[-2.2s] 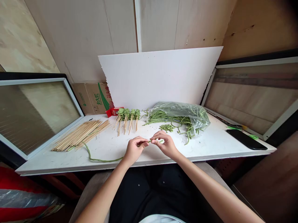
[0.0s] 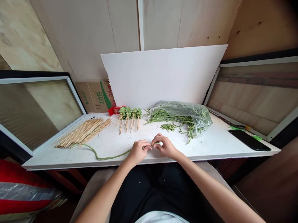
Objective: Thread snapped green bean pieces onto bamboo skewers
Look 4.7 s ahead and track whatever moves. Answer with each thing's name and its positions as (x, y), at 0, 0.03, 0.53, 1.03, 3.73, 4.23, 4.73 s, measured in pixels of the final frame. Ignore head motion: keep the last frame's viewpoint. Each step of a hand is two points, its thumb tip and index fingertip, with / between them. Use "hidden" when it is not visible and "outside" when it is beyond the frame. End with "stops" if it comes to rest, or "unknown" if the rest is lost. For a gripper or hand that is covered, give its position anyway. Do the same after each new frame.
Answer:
long green bean: (111, 158) (111, 157) (111, 158) (114, 157) (121, 155) (123, 153) (121, 154)
left hand: (150, 146)/(153, 149) (150, 146)/(153, 149) (151, 143)/(151, 144) (149, 143)/(152, 140) unknown
right hand: (154, 144)/(152, 146) (153, 145)/(152, 146) (159, 135)/(158, 136) (159, 137)/(158, 137) (153, 143)/(151, 141) stops

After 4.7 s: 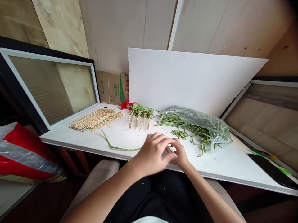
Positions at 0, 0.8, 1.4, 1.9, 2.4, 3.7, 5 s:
left hand: (175, 157)/(176, 142) (162, 145)/(163, 148) (159, 148)/(162, 153) (160, 149)/(161, 155) (158, 145)/(161, 146) (158, 145)/(162, 148) (159, 146)/(159, 146)
right hand: (165, 145)/(163, 144) (166, 145)/(164, 146) (169, 148)/(164, 149) (164, 147)/(162, 150) (172, 140)/(169, 141) (165, 145)/(163, 146) (173, 142)/(168, 140)

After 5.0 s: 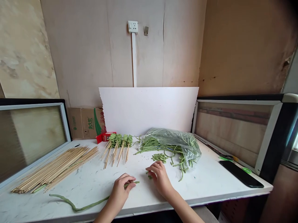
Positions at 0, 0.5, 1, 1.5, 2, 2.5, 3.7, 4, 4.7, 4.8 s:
long green bean: (92, 205) (92, 210) (89, 215) outside (120, 189) (92, 218) (133, 168) (116, 168) (105, 181) (103, 184)
left hand: (136, 181)/(137, 181) (134, 182)/(137, 175) (136, 180)/(139, 181) (132, 185)/(135, 193) (105, 165)/(110, 164) (119, 156)/(123, 160) (131, 171)/(133, 171) (106, 170)/(113, 169) (121, 180)/(124, 166) (131, 177)/(133, 164)
right hand: (150, 171)/(145, 170) (139, 181)/(136, 180) (141, 179)/(139, 181) (140, 185)/(136, 189) (139, 179)/(139, 177) (152, 165)/(152, 166) (147, 166)/(146, 163) (143, 170)/(142, 168) (139, 176)/(138, 174) (139, 176)/(138, 174)

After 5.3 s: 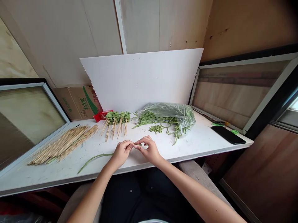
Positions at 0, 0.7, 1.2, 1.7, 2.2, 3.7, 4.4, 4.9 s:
long green bean: (105, 155) (107, 156) (108, 155) (110, 153) (109, 160) (106, 155) (108, 195) (106, 185)
left hand: (134, 143)/(134, 149) (135, 148)/(133, 155) (137, 148)/(133, 157) (135, 146)/(137, 147) (134, 148)/(138, 149) (134, 147)/(137, 138) (131, 150)/(137, 152) (125, 147)/(133, 145)
right hand: (135, 146)/(135, 144) (138, 148)/(136, 149) (136, 148)/(136, 151) (139, 144)/(136, 146) (137, 146)/(137, 147) (135, 149)/(133, 147) (140, 146)/(137, 148) (145, 137)/(144, 138)

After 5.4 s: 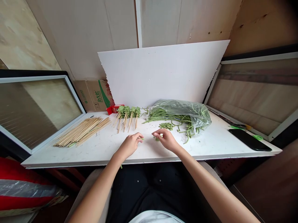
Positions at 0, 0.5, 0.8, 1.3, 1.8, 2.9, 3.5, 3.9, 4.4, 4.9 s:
long green bean: (122, 166) (124, 169) (128, 159) (130, 162) (135, 162) (134, 160) (138, 158) (136, 161) (140, 158) (132, 160)
short green bean piece: hidden hidden hidden hidden hidden hidden hidden hidden (152, 141) (161, 135)
left hand: (138, 140)/(144, 137) (147, 141)/(145, 137) (146, 141)/(146, 142) (148, 141)/(147, 147) (149, 142)/(147, 149) (146, 141)/(146, 134) (149, 140)/(149, 139) (149, 142)/(151, 145) (151, 139)/(151, 144) (145, 137)/(147, 138)
right hand: (154, 134)/(153, 137) (145, 143)/(144, 140) (148, 139)/(146, 138) (148, 140)/(148, 141) (149, 143)/(150, 144) (153, 142)/(152, 136) (151, 139)/(150, 138) (150, 140)/(151, 142) (152, 138)/(151, 139) (162, 133)/(164, 135)

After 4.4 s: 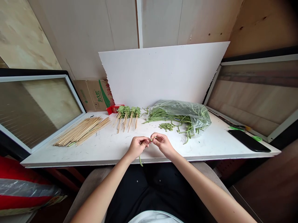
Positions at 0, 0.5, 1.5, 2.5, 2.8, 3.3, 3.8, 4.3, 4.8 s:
long green bean: (140, 158) (132, 160) (141, 142) (145, 142) (143, 143) (143, 137) (147, 140) (150, 140) (149, 143)
short green bean piece: (152, 141) (161, 135) hidden hidden hidden hidden hidden hidden hidden
short green bean piece: hidden hidden hidden hidden (157, 139) (163, 136) hidden hidden hidden
left hand: (151, 139)/(151, 144) (145, 137)/(147, 138) (149, 138)/(150, 139) (151, 141)/(151, 143) (151, 142)/(151, 146) (145, 137)/(148, 135) (150, 141)/(150, 135) (150, 141)/(150, 142) (151, 141)/(150, 148)
right hand: (152, 138)/(151, 139) (162, 133)/(163, 135) (153, 137)/(151, 136) (151, 139)/(151, 140) (151, 139)/(151, 142) (160, 135)/(160, 137) (157, 138)/(157, 134) (152, 139)/(151, 138) (151, 139)/(151, 143)

